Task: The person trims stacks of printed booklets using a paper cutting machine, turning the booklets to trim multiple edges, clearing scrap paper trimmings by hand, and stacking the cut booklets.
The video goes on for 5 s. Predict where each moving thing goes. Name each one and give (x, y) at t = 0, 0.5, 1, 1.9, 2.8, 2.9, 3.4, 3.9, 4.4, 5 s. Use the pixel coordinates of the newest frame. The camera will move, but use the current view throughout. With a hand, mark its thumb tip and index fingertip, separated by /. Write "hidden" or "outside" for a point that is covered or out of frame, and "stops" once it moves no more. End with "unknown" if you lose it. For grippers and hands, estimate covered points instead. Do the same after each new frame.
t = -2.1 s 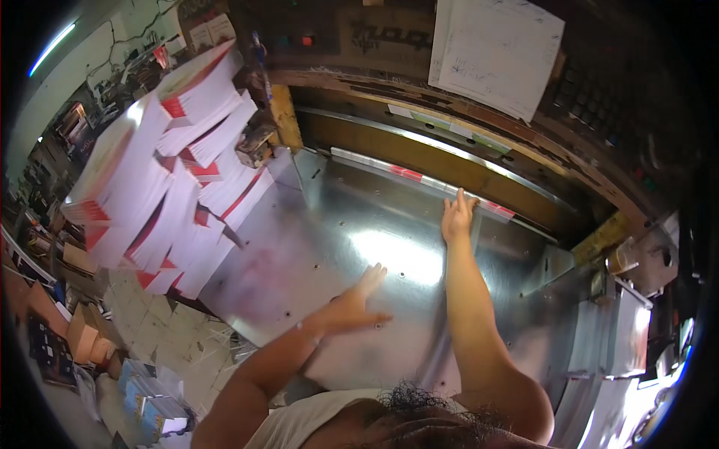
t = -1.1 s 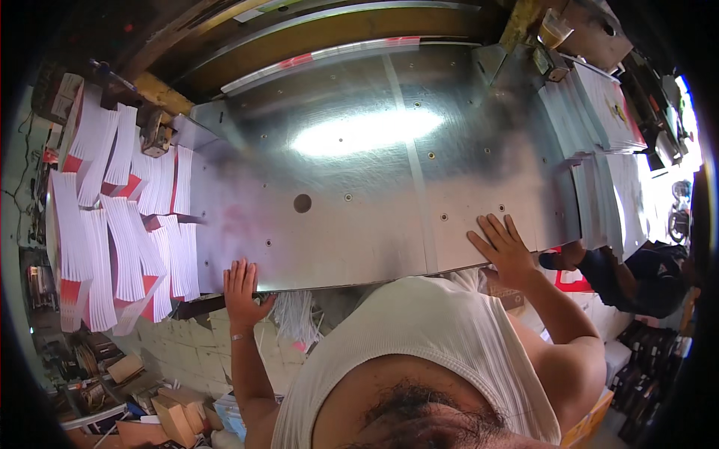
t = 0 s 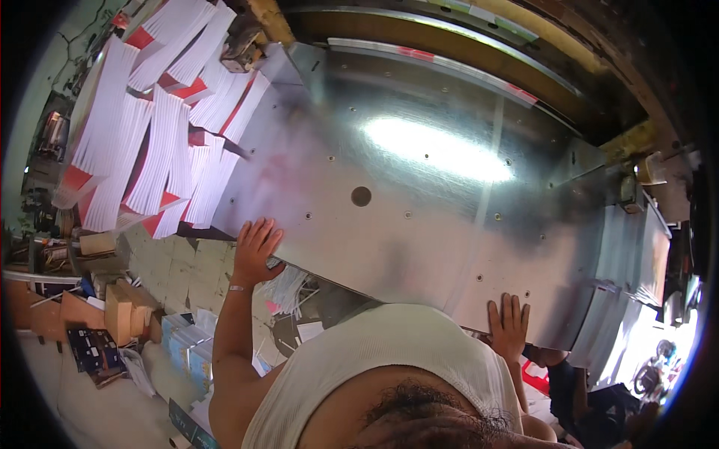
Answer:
bunch of paper trimmings: hidden (422, 76) (422, 76) (410, 75) (461, 85) (461, 85) (402, 98) (329, 219) (291, 291) (283, 279)
left hand: (280, 262)/(278, 231) (276, 259)/(274, 231) (288, 232)/(276, 190) (328, 158)/(296, 130) (311, 149)/(294, 130) (300, 155)/(286, 136) (299, 145)/(286, 128) (301, 260)/(273, 255) (265, 297)/(270, 288) (291, 293)/(287, 292)
right hand: (485, 337)/(493, 302) (482, 339)/(489, 302) (476, 312)/(492, 269) (363, 76)/(383, 54) (487, 104)/(492, 77) (474, 99)/(481, 76) (423, 115)/(421, 104) (349, 237)/(340, 214) (357, 278)/(336, 251) (448, 201)/(450, 169)

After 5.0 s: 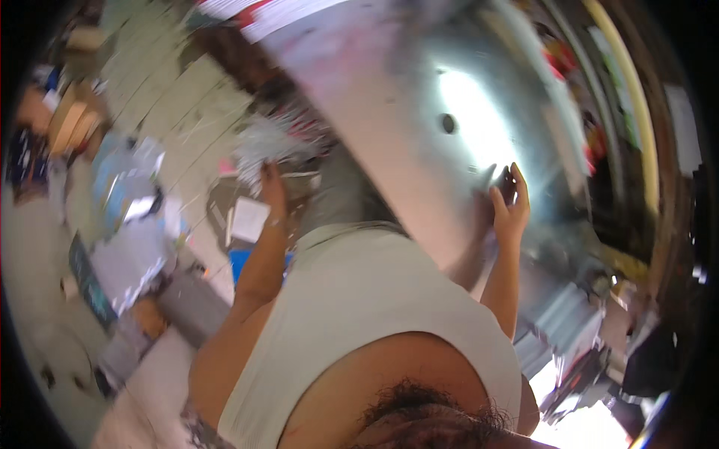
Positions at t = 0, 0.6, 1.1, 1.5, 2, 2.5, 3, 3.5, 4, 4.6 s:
stack of red and white booklets with eagle cover: (582, 126) (571, 125) (573, 147) (529, 164) (440, 123) (447, 118) stops
stack of red and white booklets with eagle cover: (537, 39) (537, 39) (537, 39) (537, 39) (537, 39) (534, 30) (538, 38) (536, 39) (538, 45) (556, 154)
left hand: (273, 163)/(266, 160) (349, 118)/(347, 93) (351, 119)/(355, 96) (397, 150)/(401, 104) (371, 148)/(360, 72) (371, 133)/(347, 63) (359, 132)/(342, 65) (355, 132)/(342, 67) (378, 133)/(360, 65) (385, 129)/(372, 62)
right hand: (494, 188)/(512, 167) (590, 160)/(585, 171) (585, 194)/(587, 189) (540, 233)/(548, 222) (497, 198)/(500, 182) (551, 61)/(551, 69) (554, 72)/(550, 78) (569, 77)/(553, 80) (560, 85)/(557, 84) (558, 208)/(557, 196)

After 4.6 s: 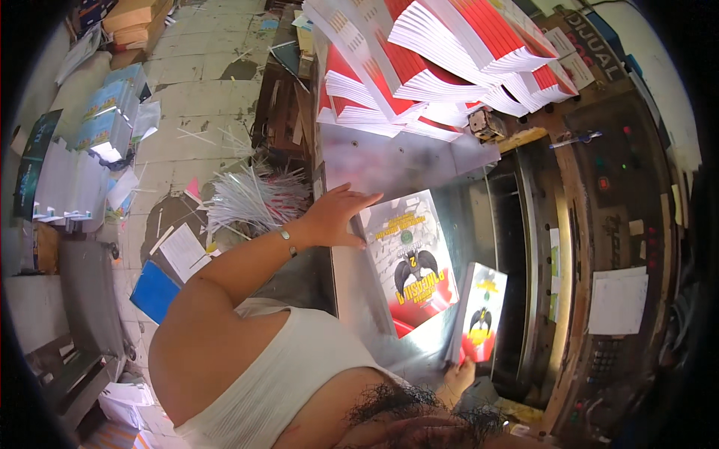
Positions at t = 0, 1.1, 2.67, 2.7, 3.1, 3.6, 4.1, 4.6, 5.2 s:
stack of red and white booklets with eagle cover: (409, 264) (409, 264) (409, 264) (409, 264) (377, 305) (362, 275) (412, 279) (434, 304) (427, 300)
stack of red and white booklets with eagle cover: (480, 314) (435, 374) (453, 265) (435, 269) (422, 281) (379, 281) (407, 309) (422, 332) (415, 323)
left hand: (360, 248)/(382, 195) (367, 247)/(387, 195) (362, 220)/(367, 170) (363, 218)/(369, 170) (329, 260)/(334, 209) (337, 231)/(341, 241) (362, 264)/(373, 224) (386, 290)/(400, 243) (366, 289)/(390, 267)
right hand: (466, 358)/(468, 349) (423, 407)/(443, 394) (423, 329)/(438, 318) (395, 327)/(413, 314) (439, 327)/(463, 315) (407, 317)/(435, 295) (430, 334)/(436, 319) (423, 366)/(439, 360) (396, 356)/(412, 351)

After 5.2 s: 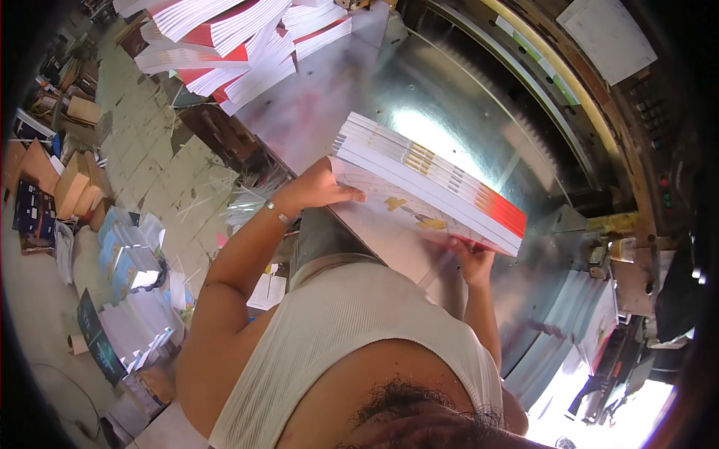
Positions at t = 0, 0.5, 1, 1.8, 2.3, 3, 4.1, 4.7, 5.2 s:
stack of red and white booklets with eagle cover: (434, 168) (434, 169) (436, 169) (438, 166) (440, 168) (425, 135) outside outside outside
stack of red and white booklets with eagle cover: (424, 196) (423, 197) (424, 197) (423, 195) (431, 207) (443, 124) outside outside outside
left hand: (365, 199)/(370, 166) (365, 198)/(368, 167) (365, 198)/(369, 165) (357, 187)/(356, 157) (355, 189)/(353, 156) outside/(369, 29) outside outside (194, 54)/(146, 36)
right hand: (452, 241)/(462, 225) (451, 240)/(467, 222) (451, 239)/(467, 222) (455, 239)/(463, 225) (461, 254)/(466, 228) (496, 205)/(471, 172) unknown

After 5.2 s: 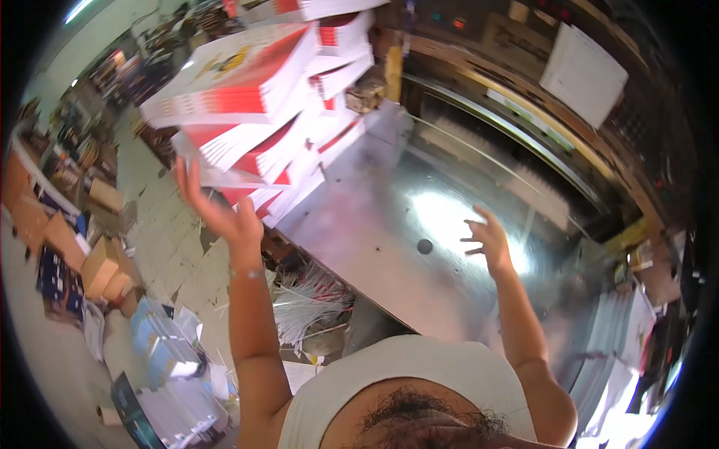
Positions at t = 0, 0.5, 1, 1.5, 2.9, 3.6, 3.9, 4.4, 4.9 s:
thick stack of rough-edged eagle-cover booklets: hidden (606, 392) (606, 392) (606, 392) (609, 385) (501, 289) (491, 277) (474, 261) (476, 259)
left hand: (249, 185)/(194, 159) (400, 285)/(401, 250) (394, 283)/(394, 251) (394, 280)/(397, 250) (395, 279)/(398, 252) (462, 300)/(468, 271) (465, 288)/(466, 262) (451, 280)/(450, 252) (444, 284)/(442, 253)
right hand: (470, 225)/(475, 209) (544, 330)/(563, 310) (628, 373)/(642, 366) (574, 442)/(599, 434) (602, 410)/(616, 409) (554, 317)/(575, 296) (527, 305)/(549, 281) (499, 308)/(540, 280) (506, 320)/(558, 306)

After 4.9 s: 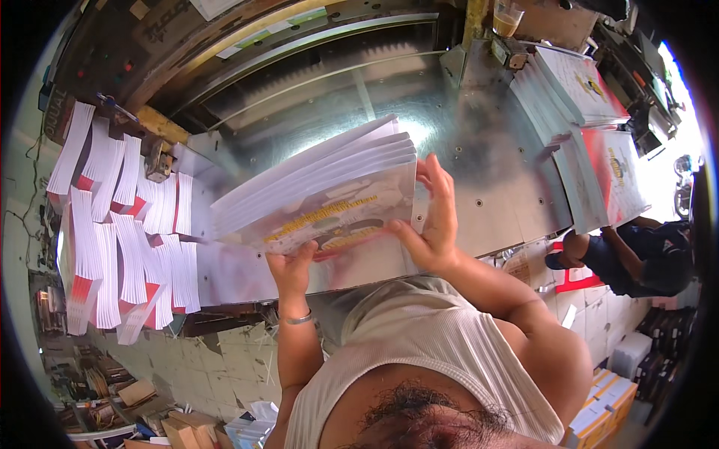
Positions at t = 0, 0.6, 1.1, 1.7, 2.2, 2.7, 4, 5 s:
thick stack of rough-edged eagle-cover booklets: (320, 193) (314, 177) (337, 190) (340, 180) (360, 165) (372, 187) (334, 216) (365, 176)
thin eagle-cover booklet bundle: hidden (324, 222) (529, 148) (611, 172) stops
left hand: (314, 241)/(292, 217) (315, 240)/(292, 217) (317, 233)/(305, 221) (321, 225)/(308, 209) (316, 244)/(291, 222) (319, 238)/(293, 215) (325, 255)/(312, 232) (268, 249)/(223, 198)
right hand: (392, 220)/(430, 159) (398, 230)/(419, 194) (579, 148)/(588, 137) (411, 144)/(404, 139) (428, 149)/(419, 101) (421, 200)/(422, 173) (357, 212)/(333, 191) (405, 212)/(399, 185)

